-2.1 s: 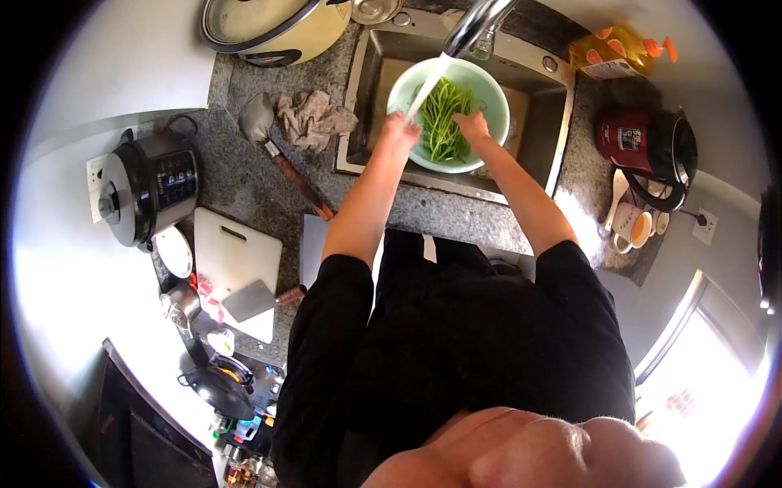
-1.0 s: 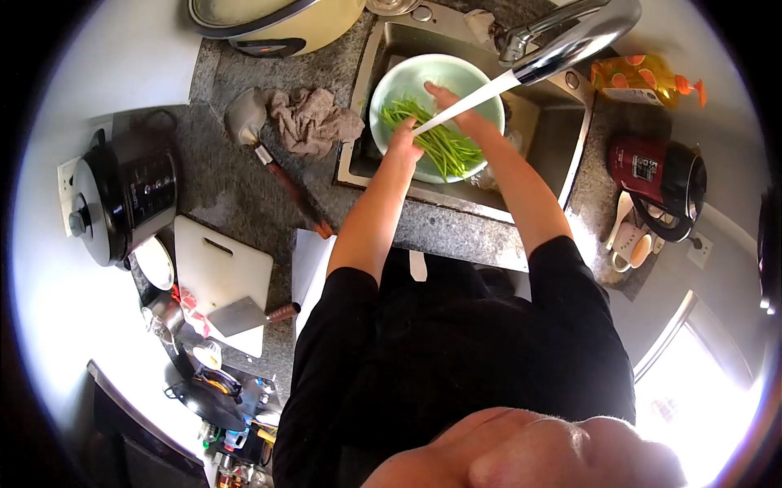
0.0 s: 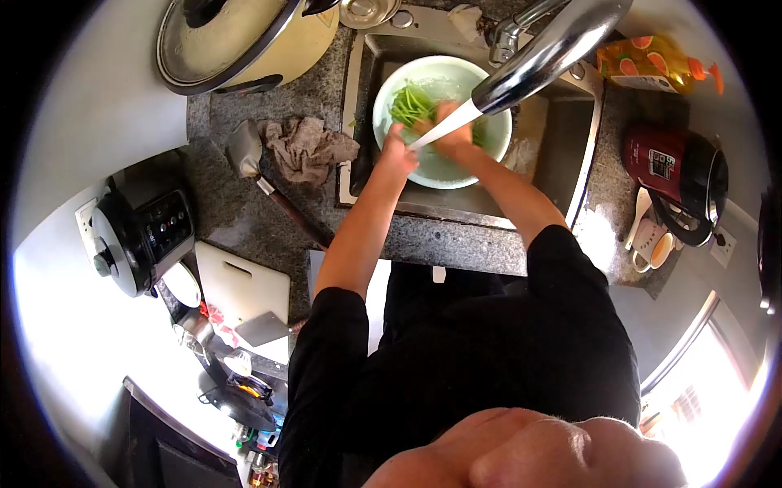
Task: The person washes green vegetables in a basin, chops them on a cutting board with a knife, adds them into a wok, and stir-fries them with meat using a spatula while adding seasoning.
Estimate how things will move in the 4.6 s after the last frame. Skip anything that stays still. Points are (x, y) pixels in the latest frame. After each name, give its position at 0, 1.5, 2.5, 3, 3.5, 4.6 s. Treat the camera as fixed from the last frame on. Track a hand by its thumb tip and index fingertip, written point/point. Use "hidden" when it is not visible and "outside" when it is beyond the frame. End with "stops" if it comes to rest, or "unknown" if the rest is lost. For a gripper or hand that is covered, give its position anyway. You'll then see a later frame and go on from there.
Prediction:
bunch of green vegetable stalks: (428, 117) (397, 146) (349, 163) (350, 174) (318, 214) (235, 360)
left hand: (396, 122)/(411, 137) (407, 129)/(400, 126) (359, 144)/(355, 144) (360, 155)/(356, 152) (328, 201)/(329, 201) (229, 360)/(224, 351)
right hand: (428, 119)/(446, 99) (488, 139)/(481, 126) (467, 110)/(466, 113) (493, 73)/(485, 85) (436, 167)/(438, 167) (231, 366)/(229, 349)

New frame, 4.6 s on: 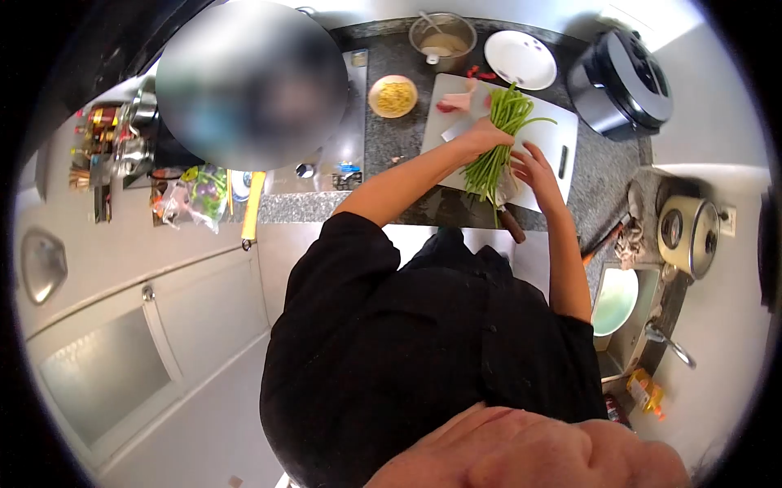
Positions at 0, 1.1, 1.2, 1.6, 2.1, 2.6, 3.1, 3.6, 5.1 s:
bunch of green vegetable stalks: (497, 142) (501, 146) (501, 145) (505, 145) (504, 146) (504, 146) (503, 147) (506, 148) (517, 151)
cleaver with wooden handle: (491, 181) (579, 208) (584, 203) (553, 193) (547, 182) (539, 153) (536, 176) (528, 157) (533, 172)
left hand: (513, 141)/(514, 132) (510, 160)/(515, 137) (507, 168)/(514, 129) (523, 167)/(530, 132) (526, 160)/(526, 143) (523, 159)/(524, 141) (513, 169)/(512, 142) (513, 164)/(514, 143) (507, 165)/(511, 142)
right hand: (526, 154)/(522, 145) (570, 248)/(568, 250) (568, 247)/(568, 245) (549, 222)/(547, 229) (556, 206)/(545, 229) (548, 185)/(541, 207) (549, 218)/(539, 237) (537, 190)/(528, 208) (543, 204)/(533, 228)

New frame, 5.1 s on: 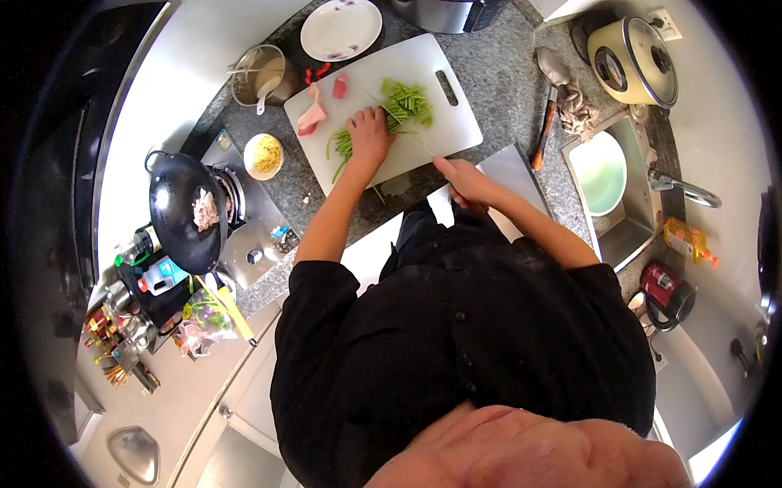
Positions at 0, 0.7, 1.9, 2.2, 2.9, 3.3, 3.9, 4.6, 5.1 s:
cleaver with wooden handle: (409, 132) (409, 133) (401, 144) (400, 143) (396, 142) (393, 146) (389, 133) (385, 155) (381, 129)
left hand: (392, 135)/(379, 113) (390, 135)/(369, 112) (386, 141)/(364, 118) (383, 137)/(369, 122) (385, 149)/(358, 121) (380, 142)/(364, 130) (371, 155)/(346, 120) (374, 148)/(361, 141) (377, 139)/(367, 126)
right hand: (435, 158)/(446, 183) (445, 170)/(453, 188) (438, 178)/(448, 198) (432, 173)/(444, 190) (431, 174)/(441, 193) (426, 173)/(440, 193) (426, 165)/(434, 188) (420, 180)/(435, 198) (419, 157)/(428, 179)

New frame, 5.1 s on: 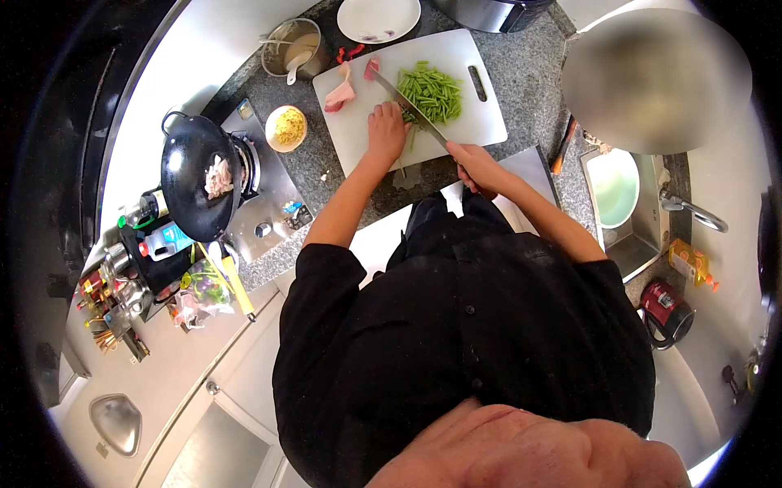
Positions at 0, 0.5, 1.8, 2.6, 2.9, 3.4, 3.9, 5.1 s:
cleaver with wooden handle: (413, 112) (413, 136) (406, 142) (404, 149) (397, 141) (391, 150) (458, 96) (485, 95)
metal spatula with wooden handle: (567, 139) (567, 139) (567, 139) (567, 139) (567, 139) (567, 139) (567, 139) (566, 155)
left hand: (405, 123)/(397, 109) (400, 140)/(385, 116) (383, 133)/(377, 124) (372, 147)/(371, 137) (369, 150)/(365, 141) (369, 152)/(366, 146) (392, 128)/(384, 121) (383, 248)/(378, 241)
right hand: (449, 144)/(454, 168) (445, 166)/(454, 189) (439, 171)/(454, 188) (439, 175)/(454, 191) (430, 162)/(446, 183) (429, 175)/(448, 194) (479, 125)/(491, 133) (564, 158)/(554, 154)

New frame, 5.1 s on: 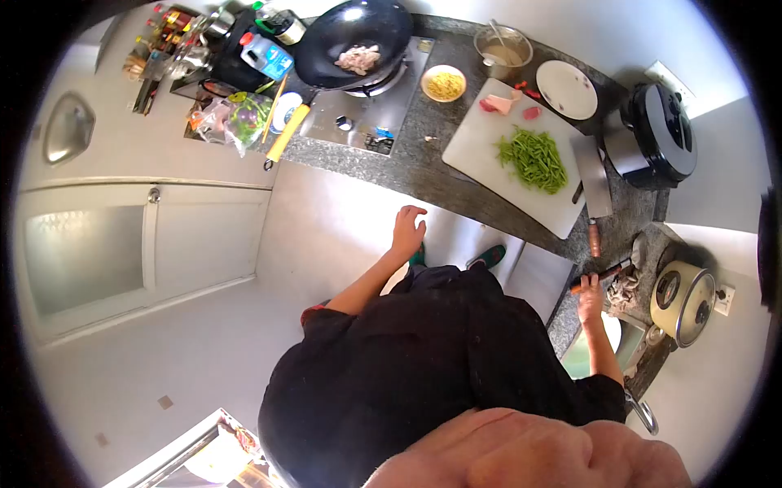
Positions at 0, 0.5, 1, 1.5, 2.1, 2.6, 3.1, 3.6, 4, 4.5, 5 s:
metal spatula with wooden handle: (607, 272) (489, 273) (205, 129) (307, 27) (182, 106) (177, 103) (234, 75) (244, 65) (240, 71) (238, 68) (215, 74)
black wok with wooden handle: (354, 44) (354, 44) (354, 44) (342, 44) (322, 46) (303, 50) stops
left hand: (422, 223)/(424, 214) (327, 225)/(328, 218) (278, 174)/(286, 168) (262, 142)/(279, 136) (266, 141)/(283, 137) (263, 148)/(276, 143) (245, 161)/(255, 156) (245, 161)/(254, 156) (249, 159)/(259, 155) (269, 140)/(284, 137) (270, 142)/(285, 138)
right hand: (588, 288)/(584, 279) (565, 267)/(565, 262) (338, 106)/(313, 100) (370, 6)/(377, 3) (288, 87)/(278, 84) (262, 78)/(258, 72) (303, 42)/(314, 37) (320, 41)/(324, 39) (320, 45)/(324, 43) (317, 44)/(319, 43) (292, 39)/(298, 42)

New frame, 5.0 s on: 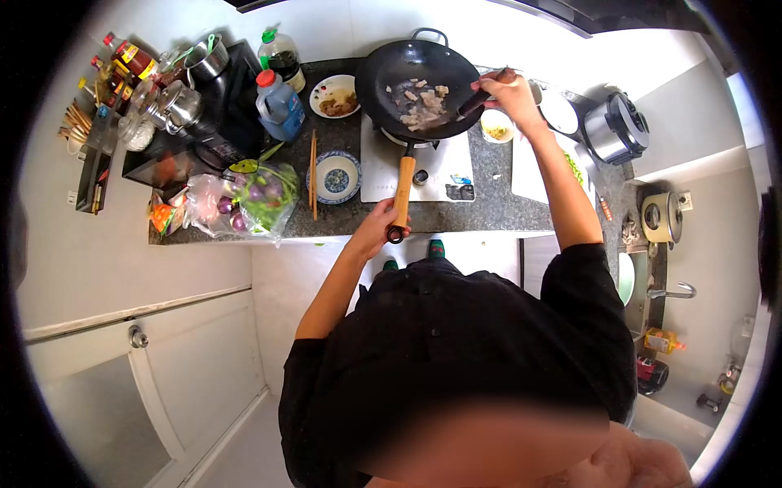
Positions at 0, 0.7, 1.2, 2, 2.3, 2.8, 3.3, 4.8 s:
metal spatula with wooden handle: (478, 98) (439, 72) (460, 125) (460, 121) (483, 99) (460, 79) (444, 119) (460, 94)
right hand: (482, 80)/(478, 85) (452, 71)/(448, 66) (471, 130)/(467, 123) (474, 118)/(467, 115) (485, 80)/(481, 83) (467, 78)/(464, 76) (461, 124)/(456, 117) (464, 81)/(460, 83)

